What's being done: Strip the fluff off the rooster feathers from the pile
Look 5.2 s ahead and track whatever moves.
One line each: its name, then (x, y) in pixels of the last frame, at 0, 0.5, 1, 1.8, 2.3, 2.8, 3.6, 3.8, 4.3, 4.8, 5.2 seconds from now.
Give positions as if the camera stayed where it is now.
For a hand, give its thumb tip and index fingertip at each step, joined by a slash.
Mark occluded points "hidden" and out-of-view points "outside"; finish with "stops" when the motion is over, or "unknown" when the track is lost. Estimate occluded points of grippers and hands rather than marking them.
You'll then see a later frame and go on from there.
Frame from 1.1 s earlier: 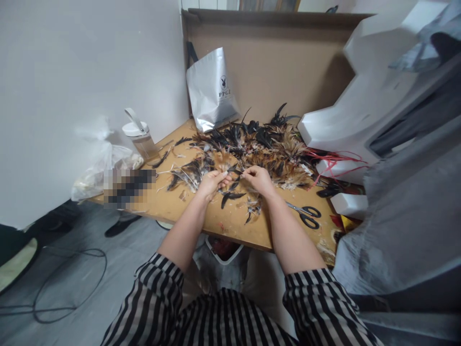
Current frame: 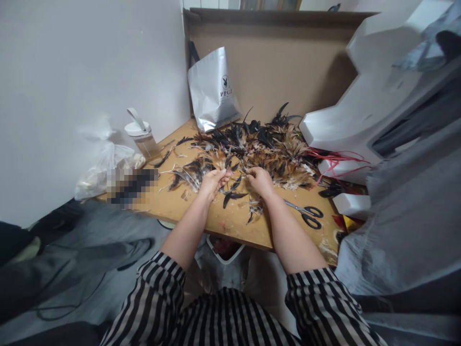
bunch of brown rooster feathers: (221, 161) (222, 161) (223, 163) (220, 161) (222, 162) (223, 162) (231, 166) (233, 165) (236, 165) stops
single dark-tipped feather: (237, 181) (237, 183) (237, 183) (235, 183) (230, 164) (234, 166) hidden hidden hidden hidden hidden
left hand: (226, 170)/(227, 174) (229, 171)/(229, 175) (229, 173)/(230, 175) (225, 170)/(226, 171) (229, 172)/(228, 173) (231, 173)/(229, 176) (236, 179)/(237, 182) stops
right hand: (249, 176)/(247, 176) (240, 196)/(242, 193) (249, 164)/(249, 167) (234, 181)/(237, 184) (234, 171)/(234, 173) (232, 174)/(234, 176) (236, 175)/(239, 179) (236, 176)/(239, 181) stops

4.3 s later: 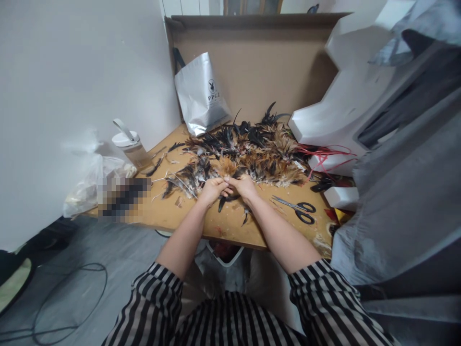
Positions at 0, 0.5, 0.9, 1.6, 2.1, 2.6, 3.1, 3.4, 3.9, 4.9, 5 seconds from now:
bunch of brown rooster feathers: (227, 168) (228, 169) (229, 168) (223, 166) (196, 160) (162, 163) (213, 168) (215, 170) (214, 171) (206, 170) (206, 170)
long white twist tie: (181, 185) (181, 185) (181, 185) (181, 185) (181, 185) (189, 194) (195, 189) (196, 189) (200, 189) (194, 190) (194, 190)
left hand: (231, 184)/(232, 186) (230, 184)/(230, 187) (229, 183)/(231, 187) (227, 177)/(230, 183) (203, 171)/(207, 176) (172, 175)/(176, 174) (218, 179)/(218, 183) (220, 182)/(220, 185) (220, 181)/(221, 186) (213, 179)/(215, 183) (212, 179)/(214, 183)
right hand: (226, 178)/(229, 183) (227, 177)/(230, 185) (226, 177)/(229, 185) (232, 174)/(234, 177) (217, 185)/(217, 187) (202, 199)/(204, 202) (241, 188)/(239, 189) (244, 184)/(241, 185) (262, 191)/(258, 185) (302, 221)/(296, 212) (306, 224)/(297, 212)

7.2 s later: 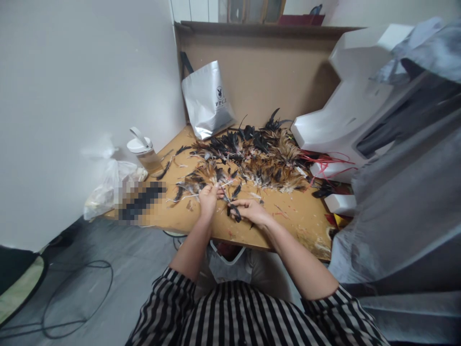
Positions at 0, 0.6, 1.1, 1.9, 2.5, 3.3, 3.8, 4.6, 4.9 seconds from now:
bunch of brown rooster feathers: (210, 175) (209, 175) (207, 174) (211, 175) (202, 177) (207, 175) (211, 176) (211, 166) (233, 166)
black-handled scissors: (229, 204) (226, 207) (221, 205) (224, 197) (241, 191) (302, 209) (305, 212) stops
left hand: (219, 183)/(219, 187) (217, 183)/(218, 192) (216, 182)/(218, 190) (219, 183)/(220, 189) (213, 183)/(216, 187) (214, 182)/(217, 183) (218, 184)/(221, 186) (220, 174)/(223, 174) (240, 174)/(243, 174)
right hand: (232, 212)/(228, 207) (229, 211)/(222, 207) (222, 210)/(218, 204) (223, 201)/(221, 197) (238, 195)/(238, 186) (312, 218)/(304, 207) (302, 205)/(297, 201) (244, 180)/(244, 182) (251, 175)/(250, 177)

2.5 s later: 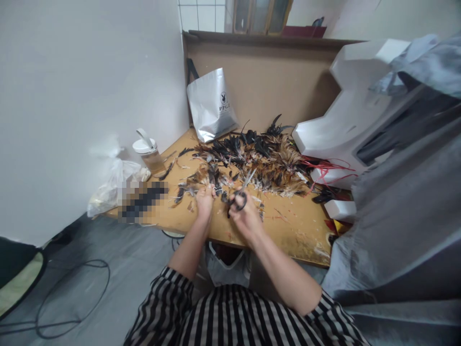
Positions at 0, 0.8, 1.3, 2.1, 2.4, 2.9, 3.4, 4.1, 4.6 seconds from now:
bunch of brown rooster feathers: (205, 179) (209, 176) (213, 178) (213, 168) (235, 169) (232, 174) (237, 175) (231, 174) (232, 174)
black-handled scissors: (242, 193) (302, 214) stops
left hand: (215, 185)/(218, 189) (216, 184)/(219, 185) (220, 186)/(223, 188) (222, 176)/(225, 177) (242, 176)/(244, 177) (239, 181)/(242, 181) (242, 185)/(244, 186) (239, 181)/(239, 183) (239, 181)/(239, 184)
right hand: (239, 197)/(240, 189) (312, 222)/(304, 212) (302, 209)/(297, 205) (246, 183)/(246, 185) (252, 178)/(251, 180) (241, 188)/(240, 190) (247, 182)/(246, 182) (242, 184)/(242, 186) (242, 184)/(240, 186)

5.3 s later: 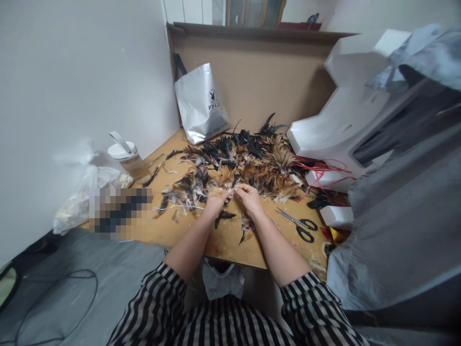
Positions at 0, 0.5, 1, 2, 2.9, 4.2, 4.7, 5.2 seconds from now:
right hand: (235, 188)/(234, 189) (234, 193)/(232, 194) (232, 196)/(230, 197) (239, 186)/(239, 188) (238, 189)/(238, 190) (231, 196)/(231, 199) (232, 196)/(232, 198) (234, 189)/(233, 191)

